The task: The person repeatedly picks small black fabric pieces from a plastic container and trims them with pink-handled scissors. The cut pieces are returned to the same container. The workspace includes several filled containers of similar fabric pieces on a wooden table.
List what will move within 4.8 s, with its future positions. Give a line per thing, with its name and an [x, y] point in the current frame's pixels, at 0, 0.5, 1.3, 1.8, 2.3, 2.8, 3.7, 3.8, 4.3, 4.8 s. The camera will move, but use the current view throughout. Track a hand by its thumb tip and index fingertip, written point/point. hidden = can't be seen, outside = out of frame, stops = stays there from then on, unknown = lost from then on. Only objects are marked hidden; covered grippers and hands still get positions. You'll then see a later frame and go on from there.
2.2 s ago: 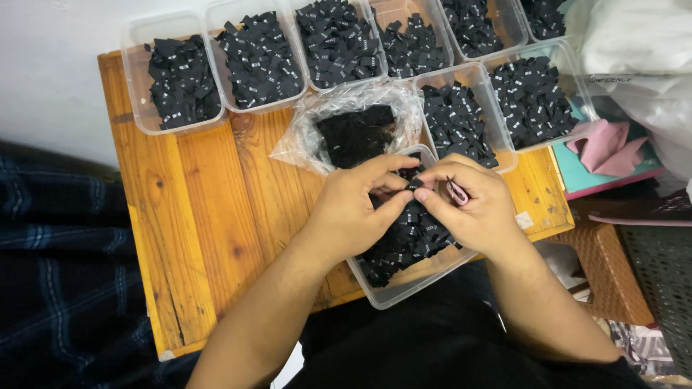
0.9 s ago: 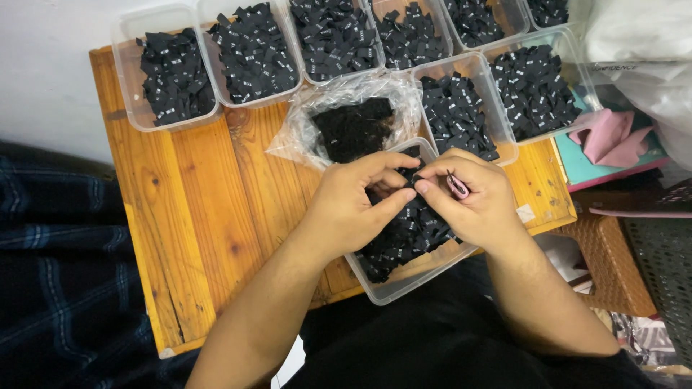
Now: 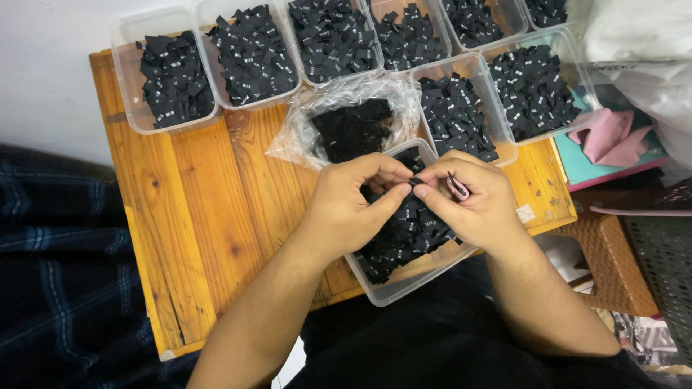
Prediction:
pink-handled thread snips: [457, 187] [459, 185] [457, 187] [457, 187] [457, 181] [442, 183] [441, 195] stops
small black fabric label: [415, 182] [416, 182] [416, 182] [416, 180] [393, 166] [396, 175] stops
left hand: [406, 188]/[411, 176] [407, 187]/[411, 180] [409, 185]/[410, 180] [409, 183]/[411, 178] [391, 170]/[393, 165] [397, 175]/[393, 176] [396, 177]/[393, 177] [394, 175]/[391, 175] [397, 177]/[397, 178] [401, 179]/[397, 180]
right hand: [413, 186]/[418, 181] [413, 186]/[419, 181] [414, 186]/[418, 183] [415, 184]/[417, 183] [442, 182]/[423, 158] [446, 192]/[418, 165] [426, 200]/[426, 185] [426, 199]/[427, 184] stops

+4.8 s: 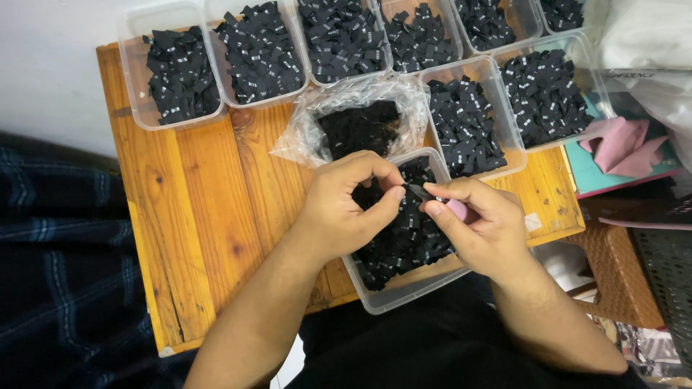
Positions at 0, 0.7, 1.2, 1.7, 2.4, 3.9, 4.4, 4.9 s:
pink-handled thread snips: [443, 203] [445, 204] [445, 204] [445, 203] [445, 203] hidden hidden [526, 207]
small black fabric label: [404, 186] [404, 186] [405, 187] [405, 186] [406, 186] [394, 154] [394, 156] [393, 168]
left hand: [404, 188]/[400, 189] [404, 188]/[400, 189] [403, 187]/[399, 190] [403, 187]/[399, 190] [404, 187]/[400, 190] [398, 163]/[386, 141] [397, 165]/[388, 139] [394, 180]/[380, 161]

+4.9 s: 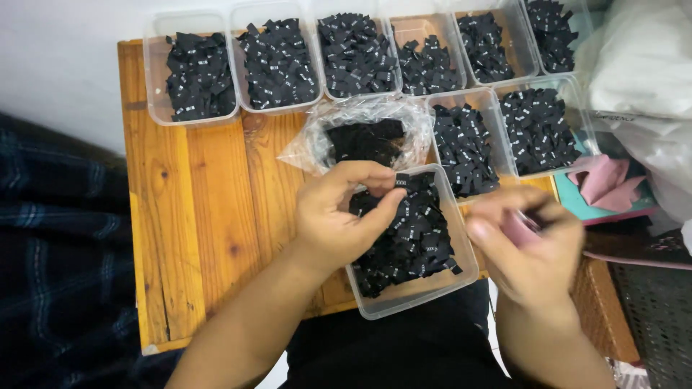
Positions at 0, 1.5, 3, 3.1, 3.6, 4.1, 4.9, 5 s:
pink-handled thread snips: [521, 227] [449, 162] [441, 167] [441, 167] [442, 158] [405, 164] [405, 172] [404, 172]
small black fabric label: [401, 180] [403, 172] [400, 173] [401, 172] [390, 161] [377, 156] [377, 163] [377, 164]
left hand: [402, 193]/[390, 173] [406, 178]/[400, 162] [395, 171]/[399, 171] [396, 172]/[399, 173] [386, 167]/[387, 164] [373, 160]/[373, 160] [376, 166]/[376, 166] [376, 167]/[377, 168]
right hand: [471, 229]/[486, 218] [410, 173]/[411, 168] [405, 178]/[407, 173] [407, 175]/[408, 175] [422, 166]/[409, 162] [409, 168]/[385, 156] [394, 179]/[382, 161] [395, 180]/[382, 162]

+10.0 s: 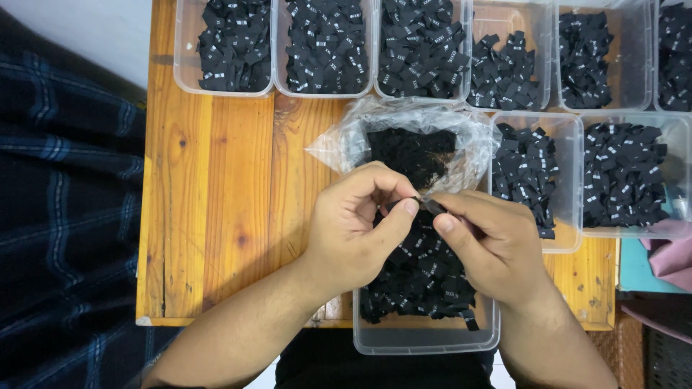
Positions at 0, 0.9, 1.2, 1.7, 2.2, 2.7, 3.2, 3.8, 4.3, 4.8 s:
pink-handled thread snips: [448, 214] [449, 214] [450, 215] [450, 216] [452, 212] [476, 213] [475, 218] [475, 223] stops
small black fabric label: [416, 200] [416, 202] [413, 202] [413, 206] [415, 207] [423, 210] [438, 212] stops
left hand: [412, 199]/[414, 204] [416, 203]/[417, 208] [416, 203]/[418, 206] [417, 207]/[417, 211] [417, 207]/[420, 209] [421, 211]/[425, 211] [428, 216]/[431, 214] [430, 218]/[436, 216] stops
right hand: [439, 216]/[424, 204] [440, 216]/[425, 205] [438, 218]/[425, 205] [437, 220]/[423, 207] [443, 216]/[430, 201] [447, 212]/[443, 193] [445, 217]/[439, 198] [441, 219]/[436, 206] stops

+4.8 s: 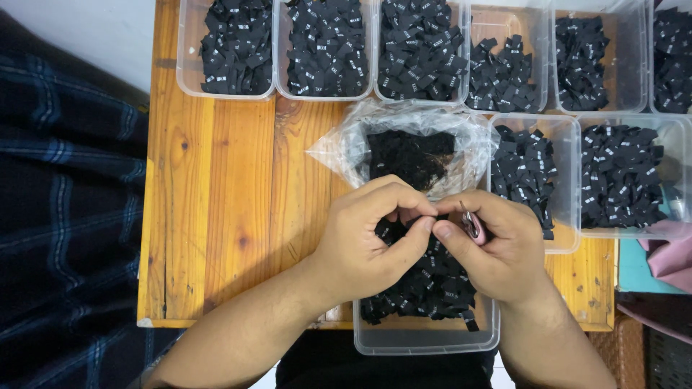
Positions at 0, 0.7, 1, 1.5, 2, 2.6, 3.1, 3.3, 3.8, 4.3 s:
pink-handled thread snips: [472, 225] [475, 223] [478, 223] [508, 206] [498, 210] [496, 220] [491, 218] [487, 219] [483, 219] [477, 221]
small black fabric label: [439, 217] [439, 212] [441, 213] [454, 200] [447, 204] [443, 215] [440, 215] stops
left hand: [431, 217]/[434, 218] [432, 216]/[436, 210] [436, 218]/[437, 211] [421, 205]/[426, 207] [434, 216]/[434, 208] [435, 221]/[434, 225] [431, 218]/[433, 218] stops
right hand: [436, 224]/[433, 211] [444, 219]/[440, 214] [448, 216]/[445, 213] [474, 199]/[474, 208] [465, 203]/[464, 208] [454, 214]/[454, 203] [447, 215]/[451, 211] [444, 217]/[448, 209] [444, 216]/[446, 214] [441, 220]/[444, 218]

